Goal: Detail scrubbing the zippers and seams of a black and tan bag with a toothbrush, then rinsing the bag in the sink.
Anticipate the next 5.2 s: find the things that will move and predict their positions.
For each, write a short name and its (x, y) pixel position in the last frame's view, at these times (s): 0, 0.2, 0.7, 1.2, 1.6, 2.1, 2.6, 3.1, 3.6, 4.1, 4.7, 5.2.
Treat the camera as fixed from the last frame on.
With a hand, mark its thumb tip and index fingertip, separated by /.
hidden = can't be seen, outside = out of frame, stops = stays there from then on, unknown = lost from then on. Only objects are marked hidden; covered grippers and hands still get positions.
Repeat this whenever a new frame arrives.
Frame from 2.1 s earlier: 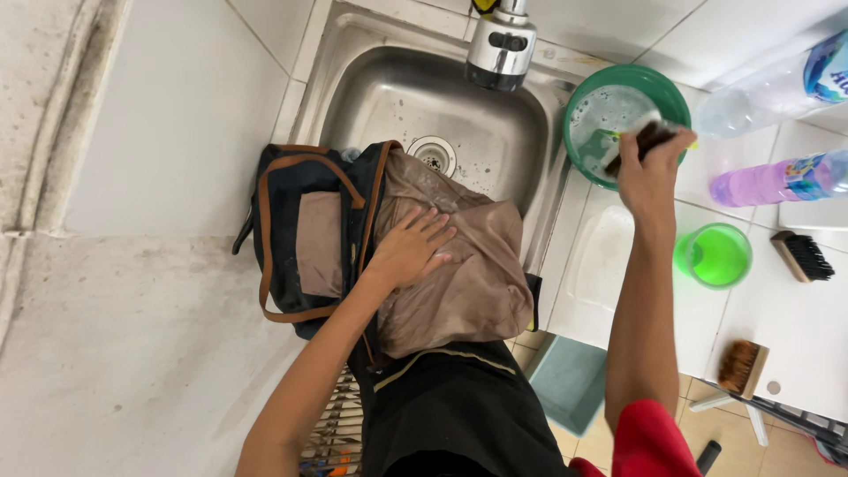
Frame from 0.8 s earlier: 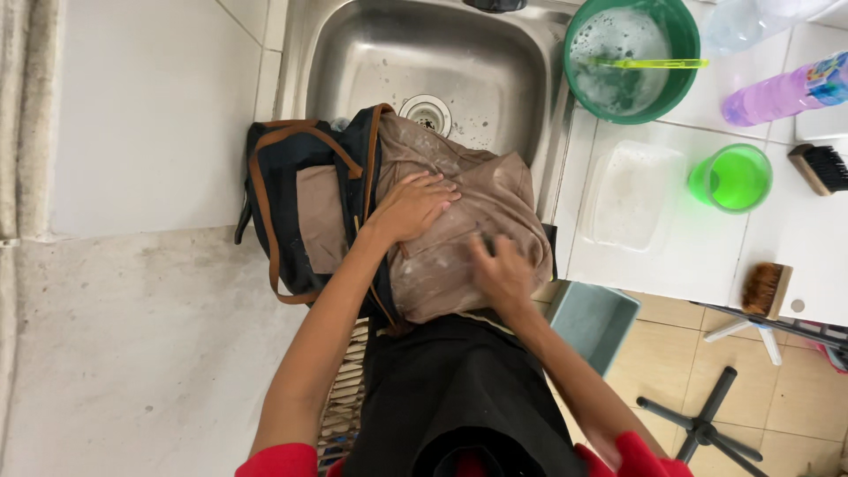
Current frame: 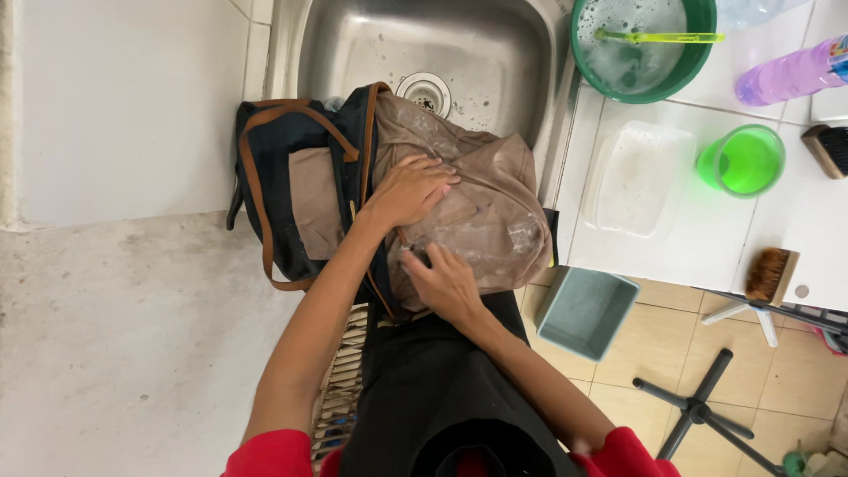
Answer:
dark scrub brush with white bristles: (424, 261) (520, 236) (490, 270) (516, 218) (542, 245) (631, 97) (632, 59) (504, 252) (470, 210) (545, 203) (451, 188) (627, 33)
left hand: (451, 189)/(455, 184) (452, 186)/(456, 183) (455, 191)/(457, 180) (461, 251)/(472, 238) (453, 271)/(463, 264) (484, 246)/(481, 213) (455, 189)/(438, 160) (458, 186)/(441, 163) (460, 191)/(443, 165) (452, 195)/(449, 197) (447, 241)/(436, 203) (534, 213)/(539, 188)
right hand: (407, 266)/(404, 253) (497, 227)/(504, 217) (481, 278)/(471, 267) (495, 216)/(499, 198) (526, 246)/(530, 243) (610, 98)/(646, 70) (615, 69)/(641, 36) (484, 256)/(489, 241) (457, 210)/(463, 201) (529, 208)/(534, 201) (437, 192)/(442, 181) (611, 50)/(631, 9)

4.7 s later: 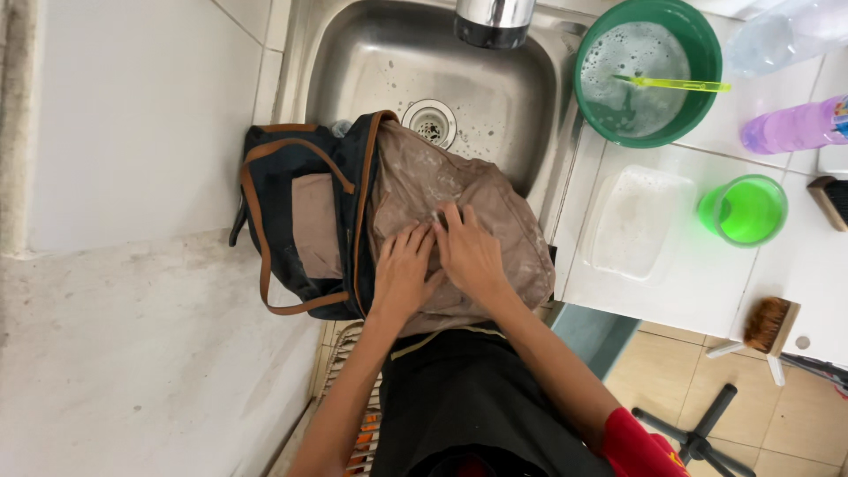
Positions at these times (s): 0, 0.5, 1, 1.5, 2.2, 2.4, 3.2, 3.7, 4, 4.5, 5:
black and tan bag: (391, 225) (397, 226) (394, 220) (390, 223) (393, 226) (391, 226) (395, 226) (338, 234) (335, 244) (362, 224) (352, 224)
dark scrub brush with white bristles: (450, 221) (631, 84) (488, 208) (515, 191) (488, 177) (469, 144) (631, 94) (640, 77) (635, 86) (515, 197) (445, 224)
left hand: (444, 271)/(435, 234) (532, 248)/(539, 223) (477, 260)/(475, 239) (451, 254)/(448, 256) (440, 260)/(432, 263) (441, 259)/(432, 262) (501, 223)/(515, 212) (256, 213)/(247, 203) (235, 195)/(277, 199) (494, 282)/(474, 287) (435, 242)/(418, 249)
right hand: (436, 225)/(442, 213) (615, 99)/(636, 62) (476, 208)/(484, 190) (508, 204)/(506, 189) (488, 197)/(481, 164) (465, 164)/(463, 143) (620, 108)/(647, 80) (622, 80)/(655, 57) (614, 98)/(642, 68) (510, 186)/(513, 170) (433, 230)/(445, 204)

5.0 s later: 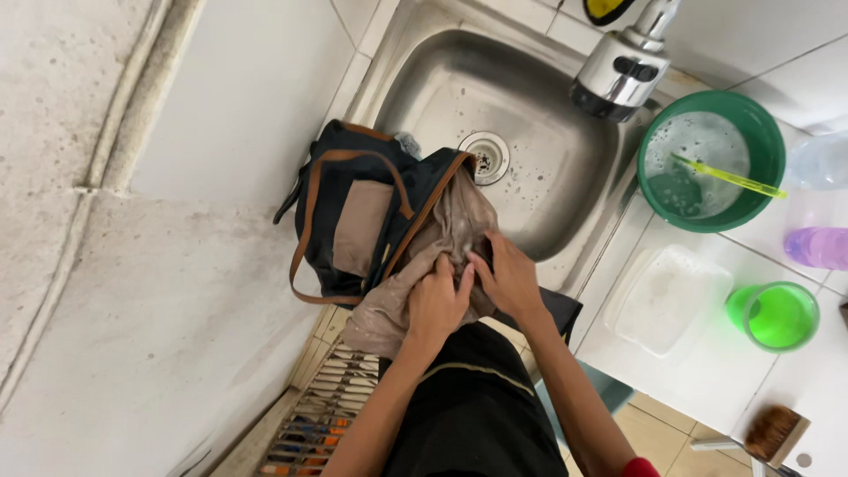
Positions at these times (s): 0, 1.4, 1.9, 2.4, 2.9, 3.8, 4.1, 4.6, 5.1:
dark scrub brush with white bristles: (482, 253) (449, 203) (449, 216) (403, 284) (407, 265) (479, 152) (482, 247) (434, 308) (481, 307)
left hand: (471, 269)/(450, 270) (398, 284)/(414, 276) (396, 282)/(420, 273) (393, 286)/(408, 282) (377, 290)/(396, 283) (386, 280)/(398, 276) (393, 308)/(370, 289) (393, 324)/(369, 274) (447, 296)/(436, 255)
right hand: (470, 256)/(486, 235) (439, 204)/(455, 186) (435, 224)/(446, 198) (391, 299)/(396, 263) (398, 277)/(401, 257) (471, 149)/(490, 136) (467, 229)/(465, 232) (423, 313)/(427, 297) (445, 321)/(475, 300)

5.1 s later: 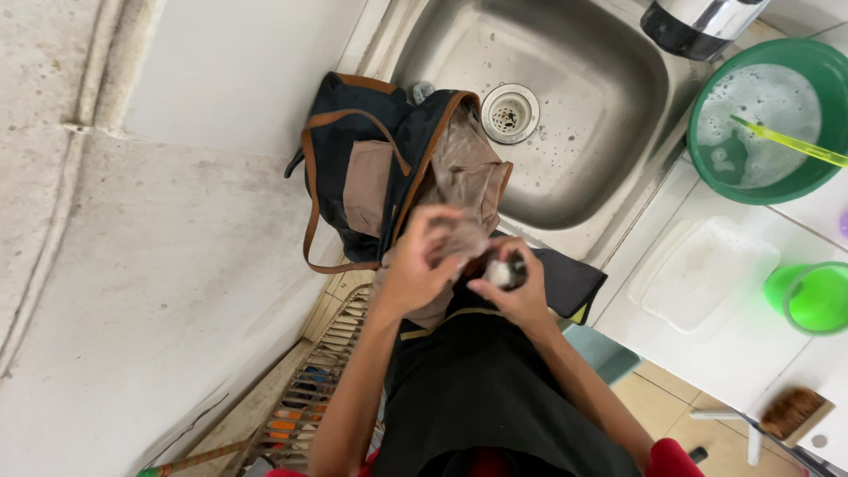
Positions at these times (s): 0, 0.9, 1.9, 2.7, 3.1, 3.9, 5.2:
black and tan bag: (405, 188) (428, 193) (432, 192) (441, 193) (433, 193) (409, 185) (417, 191)
dark scrub brush with white bristles: (506, 272) (533, 292) (552, 316) (553, 283) (510, 236) (494, 102) (540, 239)
left hand: (473, 257)/(464, 213) (504, 235)/(513, 203) (505, 233)/(515, 200) (499, 253)/(502, 224) (391, 209)/(396, 208) (388, 201)/(392, 206) (448, 197)/(447, 210)
right hand: (467, 283)/(499, 264) (523, 297)/(543, 280) (531, 314)/(546, 305) (509, 283)/(529, 275) (477, 239)/(490, 228) (453, 98)/(486, 93) (506, 232)/(524, 234)

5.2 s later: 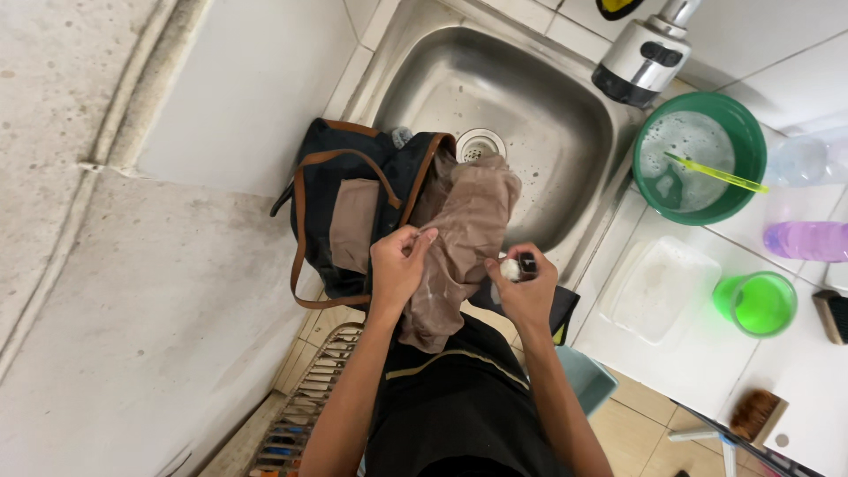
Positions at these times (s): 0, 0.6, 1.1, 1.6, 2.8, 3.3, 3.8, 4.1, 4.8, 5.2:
dark scrub brush with white bristles: (518, 268) (511, 264) (532, 289) (728, 167) (401, 292) (507, 219) (509, 232) (461, 266) (512, 193) (468, 196)
left hand: (431, 232)/(431, 244) (465, 262)/(452, 252) (489, 234)/(474, 234) (450, 285)/(431, 263) (426, 298)/(405, 290) (399, 299)/(387, 289) (400, 298)/(389, 287) (408, 293)/(394, 307) (390, 304)/(370, 330) (377, 313)/(356, 330)
right hand: (487, 263)/(503, 264) (476, 257)/(499, 261) (493, 287)/(517, 280) (708, 165)/(746, 156) (391, 304)/(403, 274) (503, 205)/(510, 203) (504, 218)/(510, 214) (454, 259)/(458, 244) (506, 181)/(512, 178) (458, 193)/(465, 181)

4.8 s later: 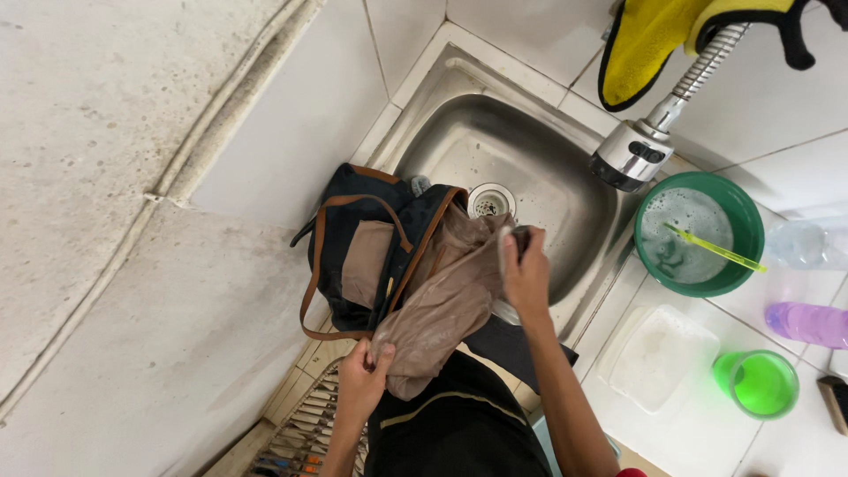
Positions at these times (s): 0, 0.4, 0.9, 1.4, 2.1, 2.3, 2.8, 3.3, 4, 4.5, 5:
black and tan bag: (404, 268) (395, 275) (401, 263) (404, 264) (399, 259) (409, 263) (395, 274) (400, 268) (425, 270) (424, 265) (420, 260)
dark scrub brush with white bristles: (514, 248) (473, 246) (378, 342) (399, 329) (395, 338) (430, 298) (441, 273) (513, 254) (515, 347) (516, 341) (695, 273)
left hand: (390, 344)/(368, 368) (376, 352)/(354, 367) (364, 335)/(373, 340) (354, 315)/(362, 315) (380, 330)/(402, 352) (377, 347)/(392, 377) (360, 382)/(363, 405) (385, 374)/(364, 353) (482, 314)/(457, 327) (451, 291)/(446, 270) (501, 254)/(475, 253)
right hand: (508, 236)/(515, 234) (464, 243)/(472, 232) (369, 350)/(378, 333) (387, 337)/(402, 313) (388, 335)/(393, 306) (420, 303)/(420, 285) (432, 274)/(433, 265) (511, 240)/(511, 230) (477, 353)/(516, 328) (494, 336)/(517, 331) (673, 272)/(738, 245)

